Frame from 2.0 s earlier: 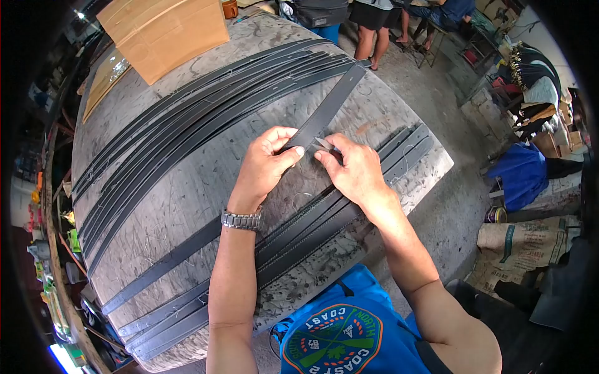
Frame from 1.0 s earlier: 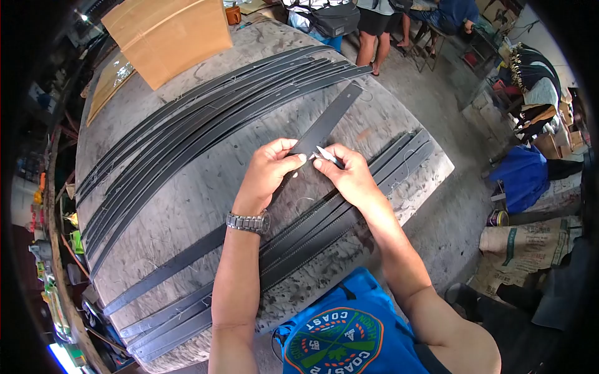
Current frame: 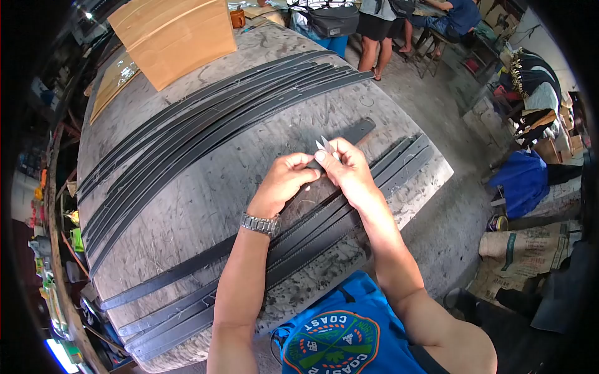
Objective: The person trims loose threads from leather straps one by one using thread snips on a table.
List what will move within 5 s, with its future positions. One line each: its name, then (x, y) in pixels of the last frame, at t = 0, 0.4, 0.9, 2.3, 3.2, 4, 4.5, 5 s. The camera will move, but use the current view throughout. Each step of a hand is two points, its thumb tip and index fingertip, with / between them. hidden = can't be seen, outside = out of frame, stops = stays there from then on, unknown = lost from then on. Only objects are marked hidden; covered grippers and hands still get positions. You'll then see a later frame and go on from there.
black leather strap: (221, 250) (217, 251) (218, 251) (220, 249) (220, 253) (222, 251) (224, 251) (219, 264)
metal thread snips: (329, 150) (345, 163) (336, 158) (337, 156) (346, 163) (337, 162) stops
left hand: (317, 173)/(320, 167) (307, 161)/(310, 140) (310, 164)/(314, 142) (311, 165)/(316, 145) (306, 153)/(313, 148) (308, 158)/(314, 148) (311, 159)/(315, 148) (319, 163)/(327, 152)
right hand: (318, 153)/(321, 157) (333, 169)/(339, 159) (328, 165)/(336, 154) (331, 165)/(338, 156) (336, 169)/(339, 159) (329, 169)/(336, 159) (331, 170)/(340, 164) (324, 169)/(325, 168)

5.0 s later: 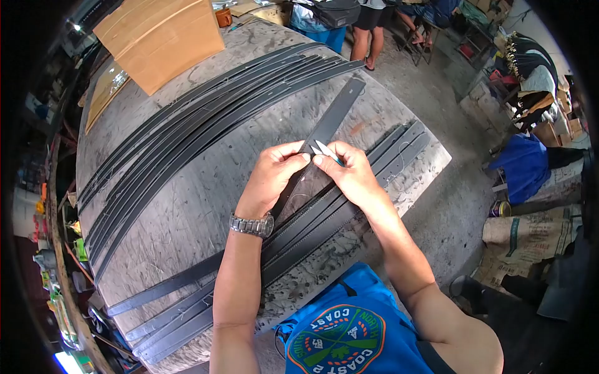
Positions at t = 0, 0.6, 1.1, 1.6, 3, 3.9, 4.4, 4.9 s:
left hand: (308, 155)/(317, 144) (301, 152)/(308, 142) (301, 153)/(307, 140) (301, 155)/(305, 142) (301, 155)/(305, 137) (302, 160)/(304, 137) (302, 161)/(307, 146) (300, 158)/(305, 145)
right hand: (315, 161)/(316, 160) (321, 166)/(327, 156) (320, 167)/(329, 160) (322, 166)/(332, 163) (319, 168)/(329, 163) (321, 169)/(331, 165) (316, 172)/(324, 169) (309, 159)/(316, 158)

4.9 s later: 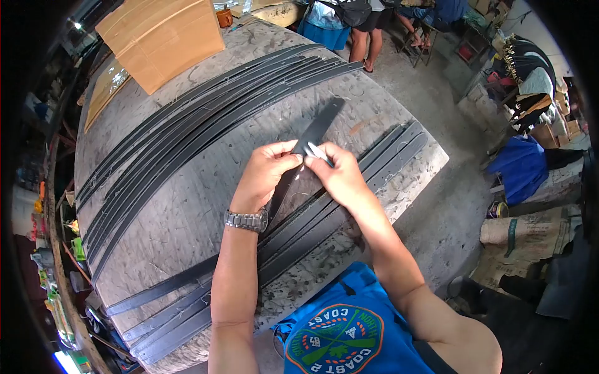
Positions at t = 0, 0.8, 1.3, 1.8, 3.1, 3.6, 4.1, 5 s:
metal thread snips: (318, 154) (332, 151) (311, 160) (335, 157) (325, 147) (328, 149) (325, 147) (333, 155)
left hand: (300, 157)/(305, 144) (300, 153)/(300, 138) (297, 162)/(303, 145) (285, 150)/(286, 136) (296, 153)/(307, 149) (296, 157)/(309, 154) (291, 151)/(313, 153) (309, 162)/(321, 160)
right hand: (309, 158)/(316, 156) (319, 160)/(323, 147) (316, 165)/(317, 156) (324, 163)/(333, 152) (322, 154)/(321, 139) (326, 154)/(323, 142) (326, 153)/(322, 144) (327, 157)/(328, 145)

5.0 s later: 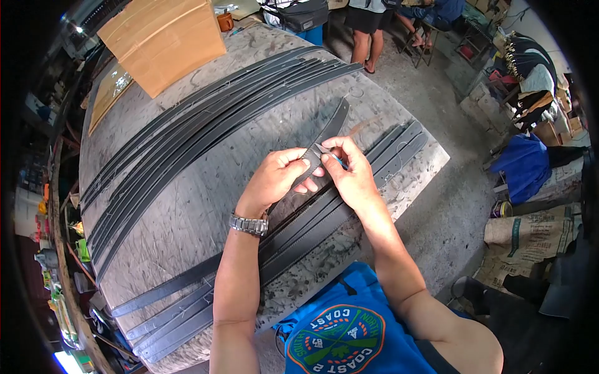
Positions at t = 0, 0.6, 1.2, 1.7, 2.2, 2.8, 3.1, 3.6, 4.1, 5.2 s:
black leather strap: (213, 263) (214, 261) (216, 262) (211, 265) (239, 213) (239, 213) (244, 207) (239, 211) (237, 212) (213, 231)
metal thread snips: (331, 155) (325, 149) (325, 127) (331, 135) (329, 135) (327, 140) (329, 139) (355, 112) (355, 125) (354, 126)
left hand: (307, 162)/(319, 161) (303, 154)/(314, 156) (302, 157)/(309, 166) (308, 165)/(314, 169) (304, 159)/(299, 156) (206, 184)/(204, 181) (226, 197)/(226, 182) (296, 170)/(292, 162) (290, 159)/(287, 157) (313, 150)/(310, 152)
right hand: (325, 157)/(326, 146) (323, 154)/(328, 144) (325, 127)/(328, 135) (322, 142)/(325, 129) (323, 144)/(332, 138) (319, 148)/(331, 140) (325, 146)/(324, 139) (350, 115)/(353, 108) (354, 128)/(356, 121) (354, 127)/(357, 121)

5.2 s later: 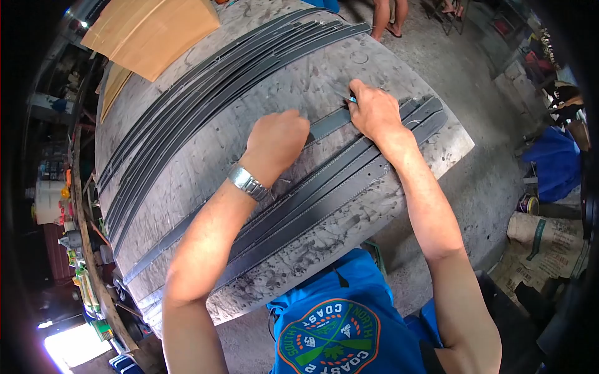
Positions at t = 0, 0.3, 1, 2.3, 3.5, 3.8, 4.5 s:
black leather strap: (190, 222) (321, 129) (332, 122) (253, 173) (231, 193) stops
metal thread snips: (351, 99) (351, 100) (349, 98) (352, 100) (344, 109) (327, 128) (312, 129)
left hand: (297, 130)/(295, 133) (297, 126)/(297, 126) (310, 126)/(308, 125) (270, 103)/(261, 108) (285, 152)/(280, 135) stops
right hand: (351, 101)/(355, 93) (352, 100)/(356, 94) (351, 101)/(355, 94) (352, 102)/(355, 96) (348, 118)/(342, 102) (331, 135)/(323, 118) (316, 139)/(311, 124)

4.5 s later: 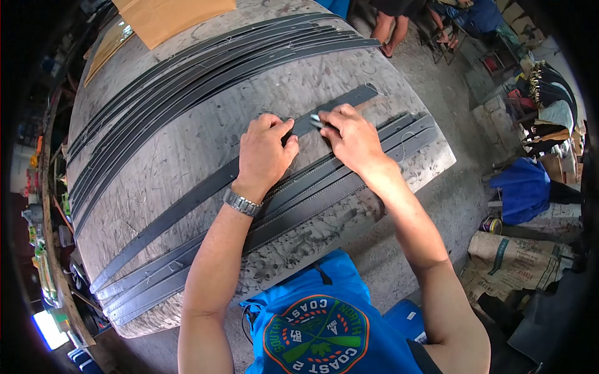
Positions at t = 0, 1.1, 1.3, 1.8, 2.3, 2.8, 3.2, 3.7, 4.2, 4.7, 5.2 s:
black leather strap: (229, 172) (327, 112) (245, 160) (233, 168) (198, 175) (274, 123) (335, 99) (265, 111) (243, 146) (250, 149) (250, 150)
metal thread snips: (322, 122) (364, 87) (364, 87) (364, 88) (368, 88) (361, 83) (359, 84) (363, 87) (379, 98) (347, 110) (345, 113)
left hand: (293, 140)/(290, 123) (307, 124)/(300, 122) (290, 99)/(282, 102) (340, 116)/(337, 110) (322, 94)/(322, 94) (315, 96)/(313, 95) (319, 94)/(313, 96) (292, 77)/(283, 77) (320, 120)/(320, 115) (319, 119)/(320, 101) (318, 120)/(320, 100)
right hand: (325, 132)/(321, 118) (361, 92)/(364, 81) (361, 93)/(364, 81) (362, 94)/(364, 82) (361, 94)/(367, 78) (356, 91)/(360, 76) (354, 91)/(360, 76) (353, 93)/(359, 79) (370, 102)/(371, 87) (348, 118)/(352, 105) (344, 120)/(348, 110)

